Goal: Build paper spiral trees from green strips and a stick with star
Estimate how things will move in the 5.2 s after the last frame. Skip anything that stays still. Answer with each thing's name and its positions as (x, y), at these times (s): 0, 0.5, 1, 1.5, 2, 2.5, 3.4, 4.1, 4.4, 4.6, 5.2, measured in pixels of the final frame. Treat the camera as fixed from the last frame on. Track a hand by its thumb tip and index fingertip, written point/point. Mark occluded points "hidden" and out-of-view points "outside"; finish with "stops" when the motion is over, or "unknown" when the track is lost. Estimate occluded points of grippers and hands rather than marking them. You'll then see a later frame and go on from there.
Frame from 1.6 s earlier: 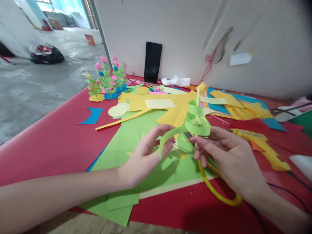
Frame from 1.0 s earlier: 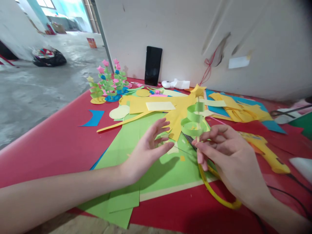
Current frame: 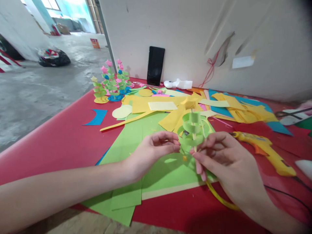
green paper spiral tree on stick with yellow star: (193, 131) (201, 130) (205, 116) (198, 124) (192, 127) (190, 134) (193, 138) (186, 134) (185, 135) (184, 135) (188, 134)
left hand: (181, 146)/(180, 140) (182, 149)/(180, 140) (170, 126)/(175, 124) (185, 142)/(178, 141) (189, 156)/(175, 144) (189, 160)/(178, 149) (194, 166)/(185, 159) (187, 153)/(188, 153) (189, 157)/(189, 159) (189, 159)/(189, 164) (182, 155)/(185, 154)
right hand: (193, 152)/(208, 149) (192, 152)/(205, 154) (203, 148)/(215, 147) (200, 150)/(210, 148) (192, 158)/(201, 155) (190, 161)/(203, 162) (189, 157)/(212, 169) (187, 161)/(188, 162) (187, 159)/(183, 163) (186, 159)/(182, 164) (185, 156)/(184, 162)

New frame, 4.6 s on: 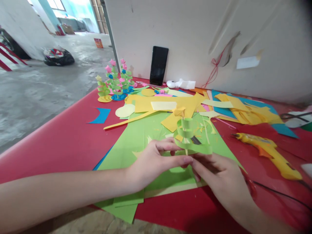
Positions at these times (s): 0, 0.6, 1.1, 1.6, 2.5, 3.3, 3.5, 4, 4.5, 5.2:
green paper spiral tree on stick with yellow star: (187, 135) (191, 134) (192, 135) (192, 135) (208, 128) (196, 131) (195, 132) (199, 127) (201, 126) (201, 127)
left hand: (193, 159)/(192, 164) (185, 154)/(189, 154) (192, 158)/(191, 166) (194, 163)/(186, 154) (172, 150)/(177, 121) (180, 145)/(183, 137) (184, 146)/(181, 140) (185, 144)/(181, 142) (178, 141)/(178, 136) (181, 159)/(181, 128)
right hand: (189, 158)/(184, 164) (188, 156)/(187, 162) (186, 162)/(182, 160) (187, 159)/(187, 162) (198, 163)/(196, 162) (193, 163)/(192, 168) (192, 161)/(191, 166) (191, 160)/(193, 159) (194, 155)/(192, 158) (194, 157)/(192, 158)

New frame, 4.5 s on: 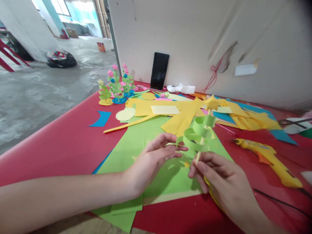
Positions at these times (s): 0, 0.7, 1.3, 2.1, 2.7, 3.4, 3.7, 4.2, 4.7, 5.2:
green paper spiral tree on stick with yellow star: (201, 132) (201, 133) (196, 139) (202, 134) (191, 144) (194, 141) (208, 126) (204, 131) (196, 139) (203, 136)
left hand: (178, 147)/(178, 142) (181, 165)/(181, 133) (189, 206)/(207, 152) (171, 165)/(175, 127) (188, 131)/(195, 113) (175, 117)/(191, 115) (186, 130)/(193, 127) (203, 168)/(201, 146) (203, 173)/(199, 164) (206, 174)/(211, 149)
right hand: (195, 161)/(192, 164) (194, 163)/(192, 164) (188, 167)/(186, 168) (196, 166)/(192, 166) (189, 169)/(186, 172) (191, 165)/(188, 168) (202, 160)/(199, 164) (199, 167)/(196, 171) (192, 171)/(190, 176) (197, 165)/(193, 168)

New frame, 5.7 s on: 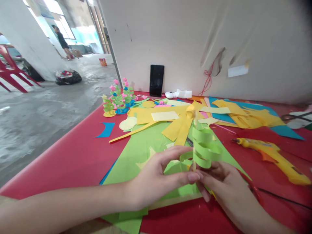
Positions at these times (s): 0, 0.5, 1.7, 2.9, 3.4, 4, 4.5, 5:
green paper spiral tree on stick with yellow star: (201, 142) (195, 144) (178, 167) (196, 127) (196, 125) (197, 128) (198, 128) (194, 127)
left hand: (202, 176)/(200, 152) (193, 171)/(201, 171) (194, 172)/(203, 158) (188, 164)/(197, 158) (173, 172)/(184, 168) (176, 171)/(183, 139) (179, 147)/(180, 144) (177, 145)/(178, 144)
right hand: (189, 173)/(194, 177) (189, 175)/(192, 172) (193, 163)/(198, 165) (199, 154)/(200, 158) (199, 153)/(200, 154) (197, 159)/(201, 157) (199, 158)/(202, 157) (200, 160)/(201, 158)

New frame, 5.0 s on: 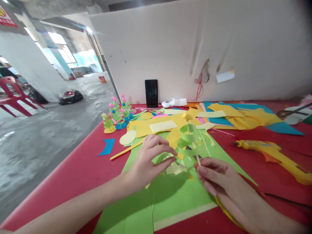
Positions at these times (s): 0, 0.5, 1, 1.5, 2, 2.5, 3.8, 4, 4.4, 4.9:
green paper spiral tree on stick with yellow star: (189, 138) (190, 143) (182, 150) (181, 160) (178, 168) (194, 136) (194, 141) (195, 147) (200, 149) (204, 145)
left hand: (175, 157)/(176, 156) (195, 183)/(191, 183) (197, 186)/(186, 187) (188, 172)/(176, 184) (184, 175)/(181, 176) (168, 152)/(170, 172) (198, 130)/(198, 133) (199, 134)/(203, 140) (203, 140)/(208, 147) (205, 141)/(212, 146)
right hand: (197, 171)/(199, 168) (196, 175)/(200, 167) (200, 167)/(206, 174) (213, 170)/(214, 182) (213, 171)/(213, 179) (199, 163)/(203, 166) (192, 173)/(189, 164) (206, 152)/(204, 143) (205, 145)/(204, 139) (205, 143)/(206, 139)

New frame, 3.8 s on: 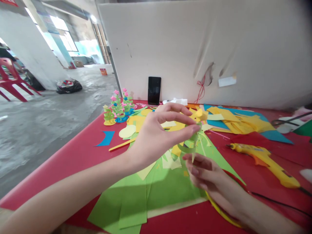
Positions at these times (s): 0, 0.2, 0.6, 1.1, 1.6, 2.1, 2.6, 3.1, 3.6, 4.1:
green paper spiral tree on stick with yellow star: (194, 137) (196, 141) (199, 144) (203, 141) (215, 128) (216, 129) (213, 135) (225, 123) (227, 131) (227, 132)
left hand: (200, 126)/(200, 129) (200, 130)/(203, 136) (203, 136)/(207, 143) (204, 137)/(210, 142) (187, 123)/(201, 124) (200, 134)/(210, 136) (205, 147)/(205, 138) (183, 121)/(205, 132) (205, 140)/(214, 145) (201, 129)/(212, 142)
right hand: (189, 167)/(186, 159) (203, 148)/(202, 141) (204, 141)/(204, 135) (204, 139)/(205, 136) (231, 116)/(227, 116) (230, 111)/(226, 115) (225, 117)/(232, 128) (245, 109)/(239, 108) (239, 106)/(230, 111) (244, 112)/(232, 113)

